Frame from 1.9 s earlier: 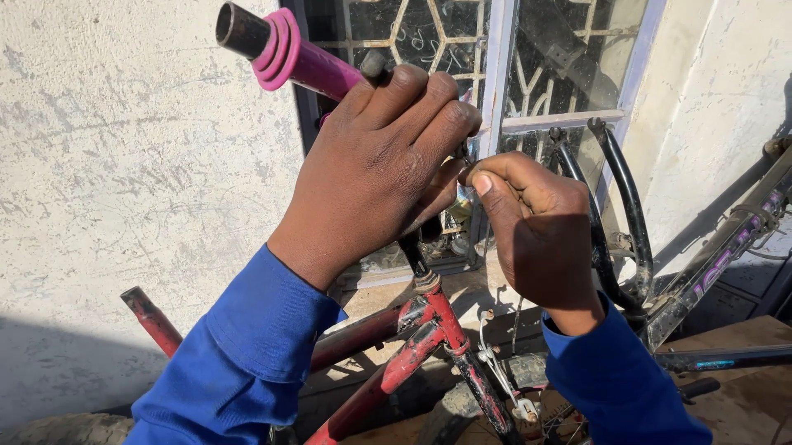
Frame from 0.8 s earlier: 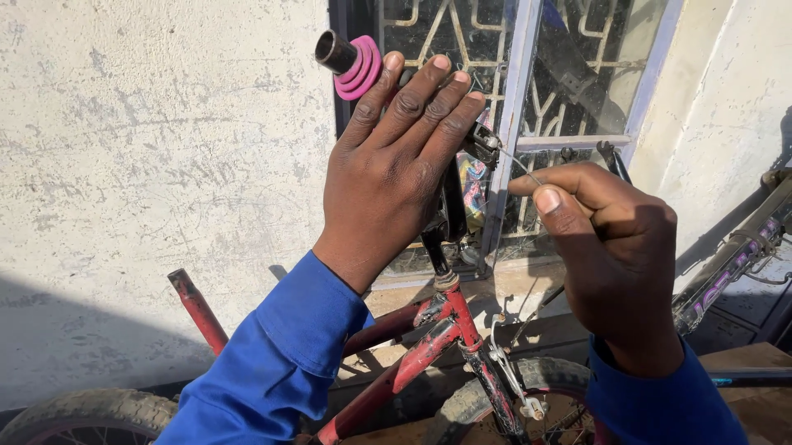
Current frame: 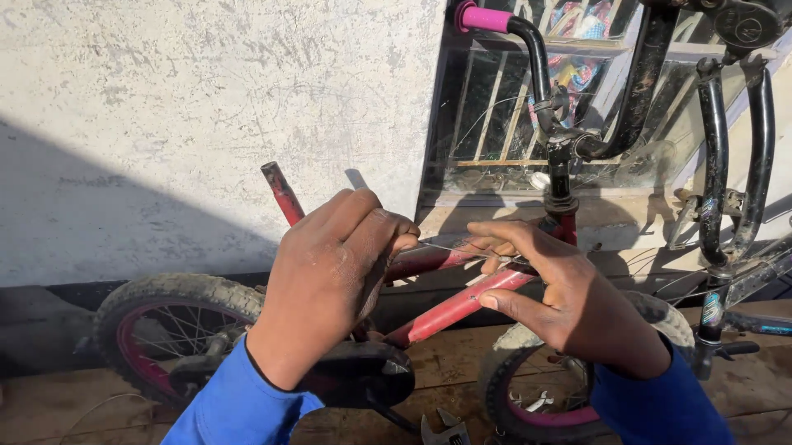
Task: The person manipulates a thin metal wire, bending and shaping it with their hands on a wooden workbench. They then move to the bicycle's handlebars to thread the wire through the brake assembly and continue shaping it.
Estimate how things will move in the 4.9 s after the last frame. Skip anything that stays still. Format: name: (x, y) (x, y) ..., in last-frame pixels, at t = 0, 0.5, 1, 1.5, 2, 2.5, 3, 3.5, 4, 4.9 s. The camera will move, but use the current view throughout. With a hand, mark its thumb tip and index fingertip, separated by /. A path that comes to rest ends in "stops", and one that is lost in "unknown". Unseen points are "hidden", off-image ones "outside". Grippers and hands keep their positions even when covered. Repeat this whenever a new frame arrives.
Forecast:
thin silver brake wire: (443, 247) (505, 249) (597, 287) (622, 433) (389, 419) (216, 435) outside outside outside (116, 432)
dark cable housing: (666, 246) (620, 242) (677, 284) outside outside outside outside outside outside outside
left hand: (406, 231)/(399, 243) (433, 260)/(429, 258) (536, 292)/(532, 290) outside (303, 410)/outside outside outside (147, 438)/outside outside unknown
right hand: (486, 296)/(471, 230) (637, 236)/(614, 212) (732, 281)/(686, 250) outside outside outside outside outside outside outside

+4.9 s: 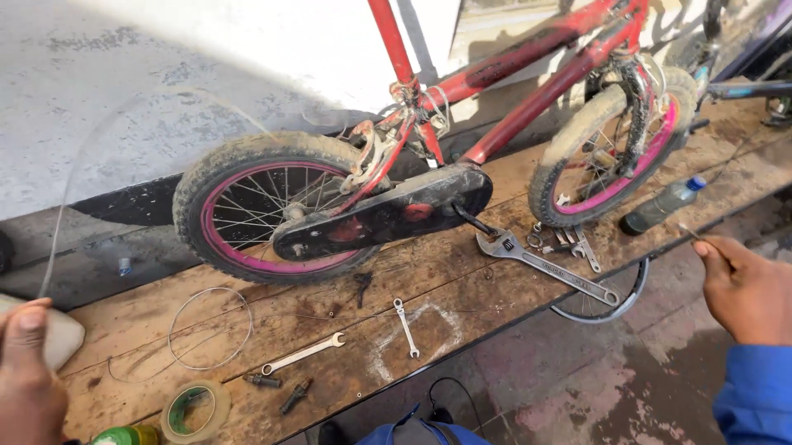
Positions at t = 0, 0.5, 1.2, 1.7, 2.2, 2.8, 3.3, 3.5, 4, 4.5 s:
thin silver brake wire: (329, 234) (254, 223) (216, 287) (102, 267) (201, 256) (221, 68) (405, 69) (404, 84) (390, 220) (402, 233)
dark cable housing: (699, 240) (549, 247) (510, 291) stops
right hand: (697, 241)/(703, 237) (553, 260)/(544, 244) (514, 228)/(530, 191) (455, 254)/(447, 228) (407, 192)/(413, 142) (371, 212)/(354, 226) (418, 250)/(419, 282) (446, 241)/(429, 257) (466, 241)/(469, 219) (466, 198)/(459, 192)

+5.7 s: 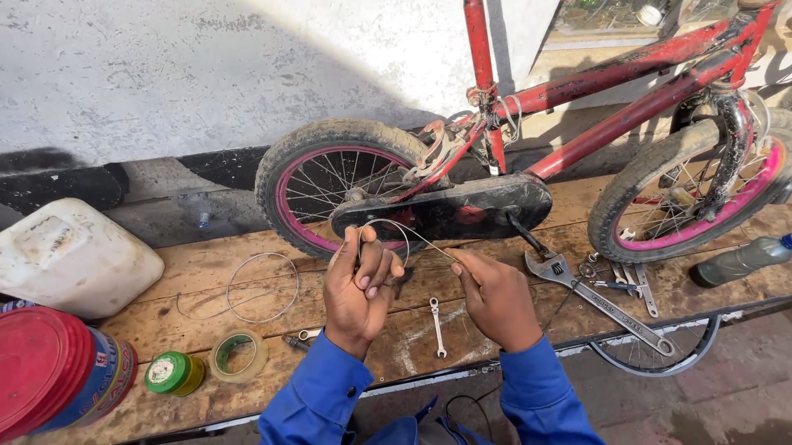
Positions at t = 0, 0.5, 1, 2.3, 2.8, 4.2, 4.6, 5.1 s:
thin silver brake wire: (398, 227) (395, 236) (404, 240) (386, 232) (389, 250) (442, 283) (442, 276) (429, 254)
left hand: (351, 231)/(375, 238) (419, 255)/(426, 239) (416, 265)/(421, 268) (414, 269)/(423, 299) (418, 282)/(416, 309) (414, 263)/(428, 281) (407, 270)/(432, 268) (381, 236)/(413, 240)
right hand: (458, 264)/(442, 254) (431, 286)/(429, 295) (430, 276)/(431, 281) (427, 291)/(428, 247) (427, 287)/(417, 254) (461, 263)/(433, 272) (507, 229)/(473, 245) (480, 246)/(473, 235)

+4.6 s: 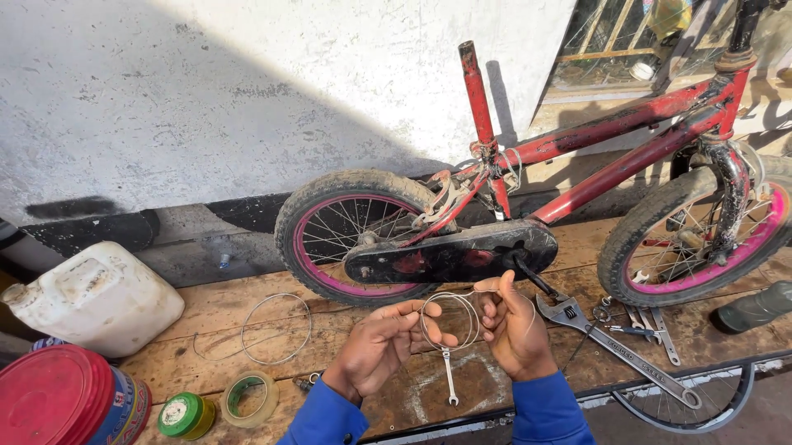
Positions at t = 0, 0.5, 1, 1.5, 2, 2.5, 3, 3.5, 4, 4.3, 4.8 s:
thin silver brake wire: (450, 319) (437, 297) (433, 276) (442, 308) (456, 305) (452, 326) (447, 312) (442, 314) (448, 321) (445, 316) (451, 312)
left hand: (416, 313)/(440, 312) (392, 280)/(422, 284) (403, 278)/(428, 286) (417, 285)/(433, 301) (421, 298)/(437, 308) (435, 302)/(422, 319) (429, 293)/(417, 326) (418, 292)/(419, 324) (431, 304)/(433, 317) (423, 305)/(437, 318) (431, 308)/(443, 326)
right hand: (513, 274)/(481, 289) (487, 290)/(481, 279) (441, 299)/(459, 265) (445, 314)/(456, 328) (486, 280)/(448, 288) (466, 289)/(464, 318) (470, 302)/(457, 288) (445, 313)/(434, 286) (449, 307)/(451, 299) (455, 303)/(471, 292) (465, 313)/(459, 319)

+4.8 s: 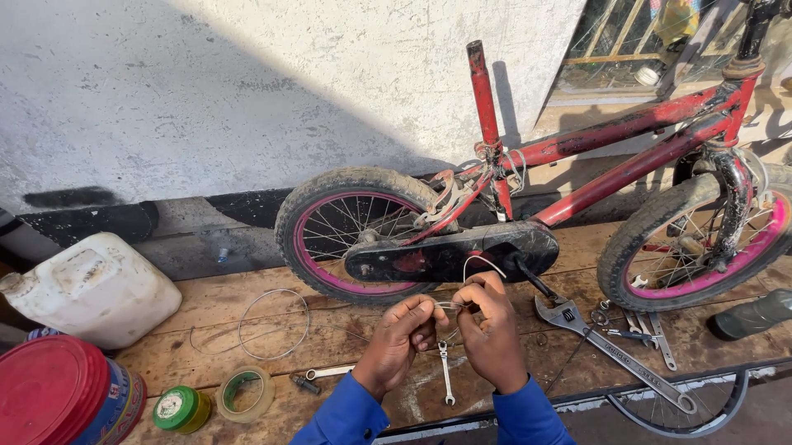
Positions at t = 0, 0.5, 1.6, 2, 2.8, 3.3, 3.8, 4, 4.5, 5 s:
thin silver brake wire: (450, 307) (446, 305) (447, 309) (450, 300) (430, 321) (439, 328) (448, 325) (439, 313) (449, 317) (455, 316)
left hand: (431, 302)/(442, 320) (426, 294)/(435, 310) (433, 305)/(430, 317) (433, 314)/(417, 319) (411, 305)/(431, 296) (414, 314)/(441, 305) (438, 298)/(435, 307) (424, 289)/(428, 292) (436, 295)/(450, 293) (443, 308)/(446, 300)
right hand: (464, 308)/(458, 314) (459, 317)/(459, 285) (471, 299)/(478, 322) (488, 299)/(491, 316) (443, 317)/(430, 315) (445, 316)/(434, 309) (446, 301)/(453, 307) (449, 306)/(437, 297) (452, 323)/(456, 309) (467, 289)/(455, 309)

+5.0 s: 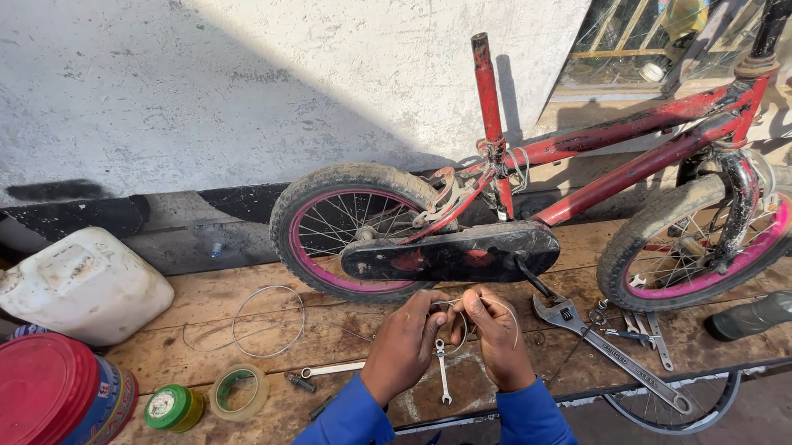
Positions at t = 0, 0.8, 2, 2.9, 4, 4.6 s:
thin silver brake wire: (455, 321) (433, 329) (429, 326) (450, 357) (414, 343) (353, 332)
left hand: (443, 313)/(446, 304) (424, 308)/(412, 325) (415, 302)/(419, 315) (445, 327)/(438, 346) (404, 309)/(414, 323) (347, 321)/(355, 327)
right hand: (468, 294)/(456, 313) (479, 305)/(476, 312) (439, 332)/(432, 324) (463, 339)/(458, 339) (435, 342)/(424, 331) (431, 339)/(441, 321)

